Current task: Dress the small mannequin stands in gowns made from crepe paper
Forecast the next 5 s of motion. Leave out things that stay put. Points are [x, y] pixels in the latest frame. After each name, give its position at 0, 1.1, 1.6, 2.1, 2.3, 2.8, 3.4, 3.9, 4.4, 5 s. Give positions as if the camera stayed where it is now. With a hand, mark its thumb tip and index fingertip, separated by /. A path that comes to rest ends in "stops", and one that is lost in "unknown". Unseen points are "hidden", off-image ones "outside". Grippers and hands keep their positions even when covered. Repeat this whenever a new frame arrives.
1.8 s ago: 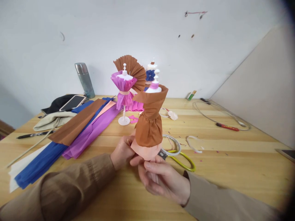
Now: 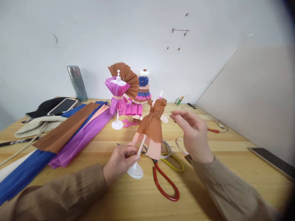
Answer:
left hand: [143, 159]/[140, 160] [129, 134]/[139, 137] unknown
right hand: [175, 117]/[171, 116] [159, 106]/[160, 98] [152, 110]/[153, 99] [150, 111]/[151, 102] [149, 111]/[152, 103] [145, 127]/[144, 115] [143, 126]/[146, 121] stops

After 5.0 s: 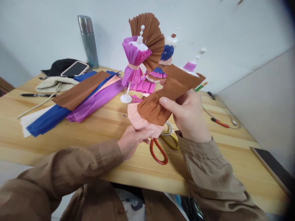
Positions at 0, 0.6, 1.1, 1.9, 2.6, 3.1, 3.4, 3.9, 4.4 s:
small mannequin in brown and peach crepe paper dress: [160, 101] [161, 101] [160, 103] [160, 103] [159, 103] [160, 106] [162, 108] stops
left hand: [157, 131]/[154, 127] [160, 133]/[153, 133] [158, 122]/[154, 118] [159, 122]/[152, 104] [149, 117]/[152, 106] [145, 111]/[151, 104] [144, 112]/[155, 107] [142, 112]/[154, 111] [145, 116]/[154, 114]
right hand: [158, 97]/[163, 95] [158, 96]/[162, 94] [161, 101]/[160, 89] [158, 102]/[156, 86] [157, 102]/[155, 88] [159, 104]/[158, 86] [161, 109]/[158, 86] [163, 113]/[155, 88] [163, 113]/[154, 88]

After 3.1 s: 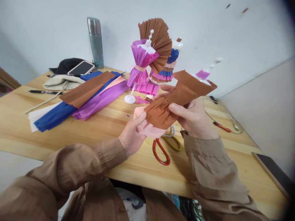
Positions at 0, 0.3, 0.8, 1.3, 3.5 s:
left hand: [152, 111]/[157, 105] [151, 111]/[161, 108] [148, 112]/[161, 111] [151, 115]/[160, 115] [150, 126]/[153, 100]
right hand: [167, 104]/[166, 88] [169, 109]/[165, 88] [170, 113]/[163, 89] [171, 113]/[161, 89] [168, 107]/[162, 97]

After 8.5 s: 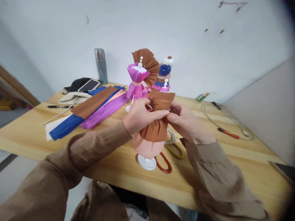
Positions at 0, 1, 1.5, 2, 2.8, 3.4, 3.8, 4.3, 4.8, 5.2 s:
small mannequin in brown and peach crepe paper dress: [155, 123] [170, 124] [176, 130] [175, 131] [171, 130] [170, 130] [166, 126] [188, 97] stops
left hand: [170, 112]/[160, 109] [147, 141]/[141, 143] [152, 147]/[147, 143] [148, 135]/[147, 129] [143, 135]/[140, 140] [149, 150]/[133, 157] [140, 134]/[135, 146] [141, 137]/[140, 145] [149, 133]/[148, 137] [173, 117]/[169, 121]
right hand: [167, 115]/[155, 102] [187, 121]/[180, 113] [200, 119]/[192, 123] [192, 122]/[188, 126] [198, 125]/[189, 125] [195, 123]/[188, 127] [187, 117]/[182, 118] [190, 92]/[198, 89] [188, 90]/[197, 86] [192, 88]/[198, 85]

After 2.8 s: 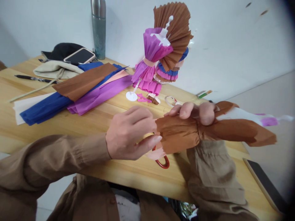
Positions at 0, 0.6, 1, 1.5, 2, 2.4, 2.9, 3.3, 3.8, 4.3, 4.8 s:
small mannequin in brown and peach crepe paper dress: [194, 131] [191, 131] [187, 125] [207, 90] [208, 88] [214, 90] [209, 91] [203, 90] stops
left hand: [157, 134]/[151, 139] [160, 152]/[137, 157] [149, 131]/[138, 142] [148, 132]/[143, 140] [156, 129]/[152, 132] [188, 113]/[180, 117] [191, 110]/[179, 114] [170, 102]/[172, 107] [166, 95]/[176, 102] [166, 95]/[173, 99] [158, 100]/[166, 110]
right hand: [231, 129]/[211, 126] [229, 127]/[209, 127] [225, 119]/[207, 117] [212, 84]/[223, 82] [212, 81]/[225, 78] [222, 80]/[229, 77] [214, 81]/[221, 79] [211, 81]/[219, 77] [210, 82]/[218, 77] [211, 83]/[218, 78] [203, 84]/[214, 83]

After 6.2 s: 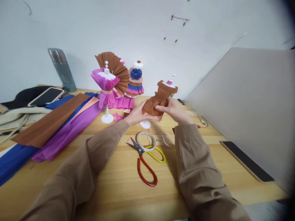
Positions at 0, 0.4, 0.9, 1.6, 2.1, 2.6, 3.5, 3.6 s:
left hand: [155, 117]/[154, 99] [153, 116]/[150, 102] [139, 102]/[141, 107] [140, 106]/[141, 108] [139, 107]/[141, 106] [138, 106]/[140, 107] [135, 102]/[140, 106] [137, 101]/[141, 104]
right hand: [155, 107]/[154, 99] [155, 109]/[153, 98] [161, 122]/[159, 120] [159, 120]/[163, 118] [159, 122]/[163, 119] [158, 121]/[161, 119] [160, 100]/[159, 95] [159, 99]/[159, 96]

